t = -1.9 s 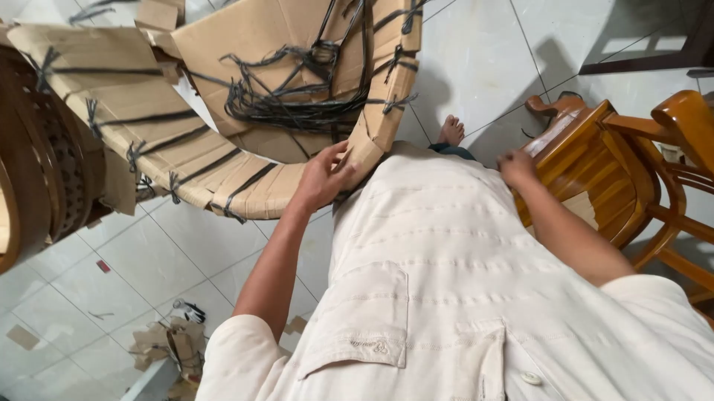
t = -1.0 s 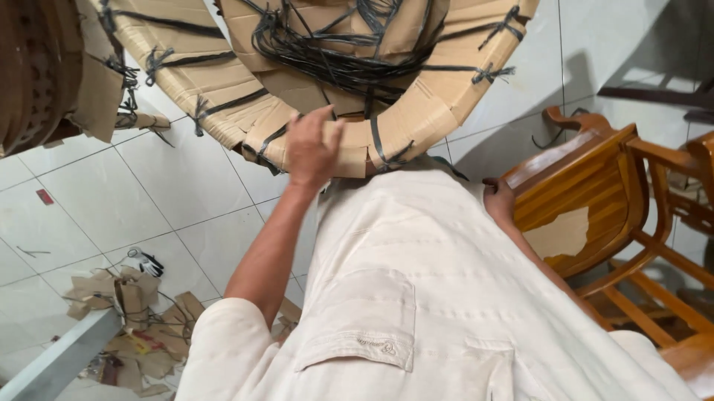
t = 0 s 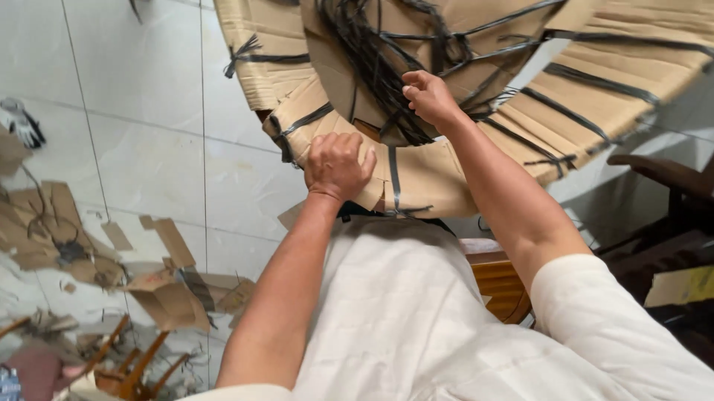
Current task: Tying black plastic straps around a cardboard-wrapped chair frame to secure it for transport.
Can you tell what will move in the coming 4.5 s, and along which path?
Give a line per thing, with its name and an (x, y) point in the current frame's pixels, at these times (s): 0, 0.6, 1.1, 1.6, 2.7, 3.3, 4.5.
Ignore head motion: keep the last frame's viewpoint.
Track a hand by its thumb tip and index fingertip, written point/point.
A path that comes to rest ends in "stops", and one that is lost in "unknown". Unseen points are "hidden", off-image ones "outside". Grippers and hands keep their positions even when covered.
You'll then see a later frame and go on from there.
black plastic strap: hidden (374, 65) (406, 23) (429, 167) (422, 239) (438, 263) (481, 191)
left hand: (372, 148)/(357, 151) (358, 142)/(350, 142) (362, 151)/(357, 141) (376, 161)/(362, 157) (406, 201)/(410, 203) (441, 245)/(435, 245) (490, 180)/(473, 185)
right hand: (405, 87)/(403, 79) (368, 78)/(373, 66) (418, 54)/(424, 34) (437, 215)/(451, 199) (436, 286)/(437, 275) (432, 269)/(457, 250) (463, 184)/(457, 179)

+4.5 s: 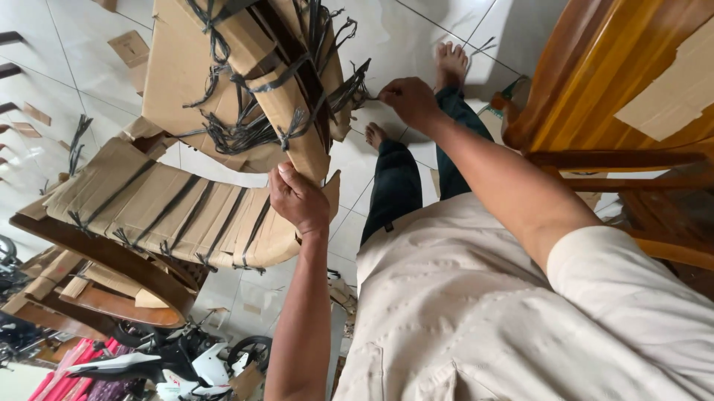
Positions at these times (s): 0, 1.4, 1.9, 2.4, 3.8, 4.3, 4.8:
black plastic strap: (368, 99) (308, 99) (303, 130) (356, 144) (265, 191) (271, 188) (293, 191)
left hand: (281, 168)/(297, 171) (312, 99)/(325, 98) (253, 125)/(259, 124) (264, 158)/(276, 156) (284, 189)/(289, 203) (282, 186)/(290, 202) (287, 188)/(291, 199)
right hand: (380, 91)/(379, 91) (337, 129)/(333, 129) (369, 115)/(379, 125) (389, 145)/(386, 155) (257, 200)/(274, 198) (268, 187)/(265, 166) (296, 189)/(315, 194)

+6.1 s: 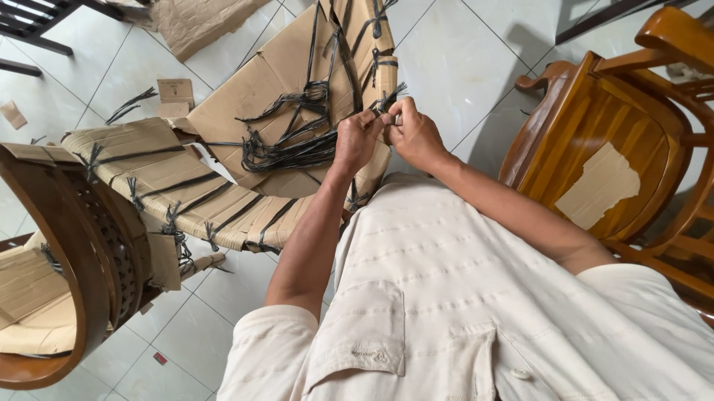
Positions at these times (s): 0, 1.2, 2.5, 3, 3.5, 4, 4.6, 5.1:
black plastic strap: (385, 114) (379, 128) (381, 130) (387, 124) (382, 115) (376, 112) (380, 119) (385, 119)
left hand: (382, 117)/(379, 127) (367, 128)/(371, 123) (366, 133)/(371, 135) (391, 132)/(390, 123) (390, 128)/(391, 125) (383, 114)/(384, 114) (379, 129)/(371, 102) (380, 130)/(376, 101)
right hand: (391, 130)/(393, 114) (384, 125)/(381, 129) (403, 131)/(404, 137) (397, 117)/(399, 125) (396, 115)/(382, 113) (391, 120)/(388, 121) (387, 116)/(388, 114) (388, 123)/(385, 120)

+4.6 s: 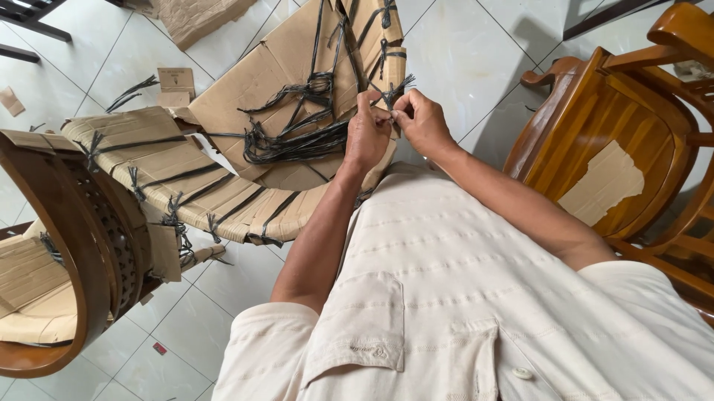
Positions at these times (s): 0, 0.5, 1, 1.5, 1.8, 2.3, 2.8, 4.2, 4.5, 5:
left hand: (386, 125)/(379, 98) (388, 126)/(384, 97) (386, 121)/(385, 114) (393, 127)/(388, 126) (387, 133)/(383, 129) (394, 164)/(374, 143) (396, 166)/(377, 144) (336, 183)/(330, 188) (326, 179)/(324, 185) (320, 181)/(313, 186)
right hand: (395, 112)/(396, 110) (395, 119)/(393, 116) (397, 118)/(396, 122) (394, 118)/(394, 120) (394, 117)/(395, 119) (459, 129)/(455, 128) (495, 173)/(492, 172) (459, 91)/(459, 96) (328, 83)/(327, 87) (341, 151)/(342, 154)

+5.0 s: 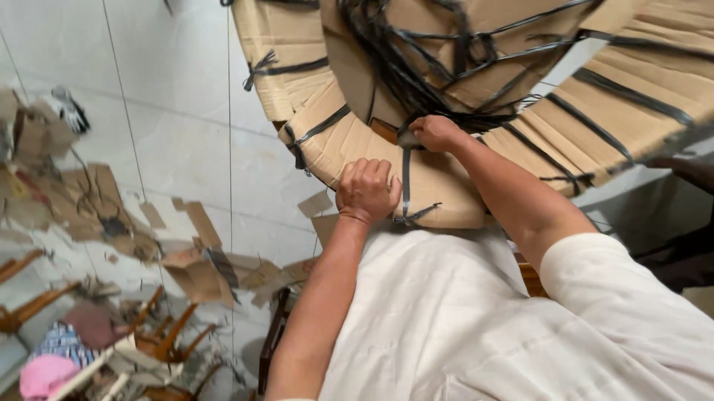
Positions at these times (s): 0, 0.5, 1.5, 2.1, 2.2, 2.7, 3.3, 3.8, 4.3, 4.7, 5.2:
black plastic strap: hidden (404, 127) (394, 215) (437, 237) (443, 243) (446, 283) (429, 274) (440, 248) (426, 214) (413, 129) (425, 127)
left hand: (396, 178)/(387, 174) (386, 172)/(378, 170) (413, 184)/(424, 181) (433, 194)/(437, 204) (441, 204)/(446, 215) (458, 277)/(461, 262) (434, 261)/(416, 258) (429, 213)/(434, 198) (445, 195)/(436, 174) (418, 146)/(404, 145) (424, 134)/(419, 140)
right hand: (415, 130)/(409, 128) (405, 125)/(406, 123) (398, 233)/(396, 214) (451, 269)/(446, 266) (455, 272)/(448, 269) (421, 295)/(462, 262) (437, 292)/(430, 289) (439, 268)/(431, 264) (429, 205)/(425, 202) (427, 173)/(418, 174) (413, 175)/(411, 175)

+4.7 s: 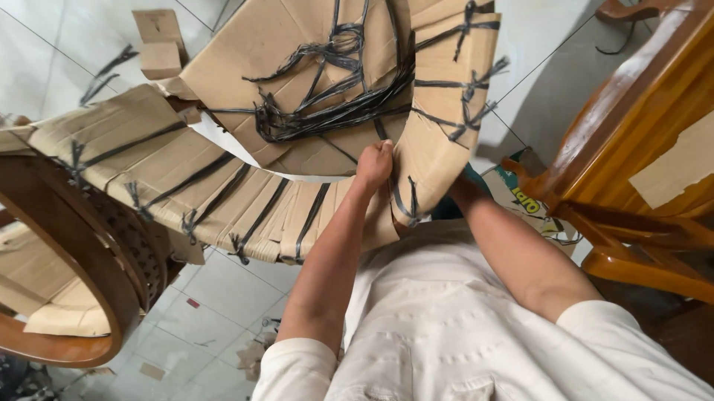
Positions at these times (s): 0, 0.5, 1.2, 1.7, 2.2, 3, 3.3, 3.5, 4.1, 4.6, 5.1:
black plastic strap: (382, 134) (396, 116) (399, 156) (464, 195) (462, 183) (467, 177) (471, 177) (471, 177) (481, 173) (459, 160) (453, 152)
left hand: (393, 141)/(393, 148) (399, 121)/(404, 128) (380, 142)/(387, 143) (440, 184)/(439, 186) (455, 191)/(466, 179) (465, 180)/(454, 186) (462, 179)/(453, 187) (462, 177)/(450, 183) (449, 162)/(446, 166) (451, 156)/(449, 164) (449, 148)/(439, 157)
right hand: (431, 141)/(433, 147) (435, 150)/(438, 150) (481, 177)/(475, 178) (477, 202)/(477, 205) (471, 199)/(475, 205) (486, 177)/(489, 190) (496, 179)/(496, 196) (499, 182)/(494, 199) (517, 185)/(515, 169) (460, 185)/(466, 169) (456, 173)/(458, 167)

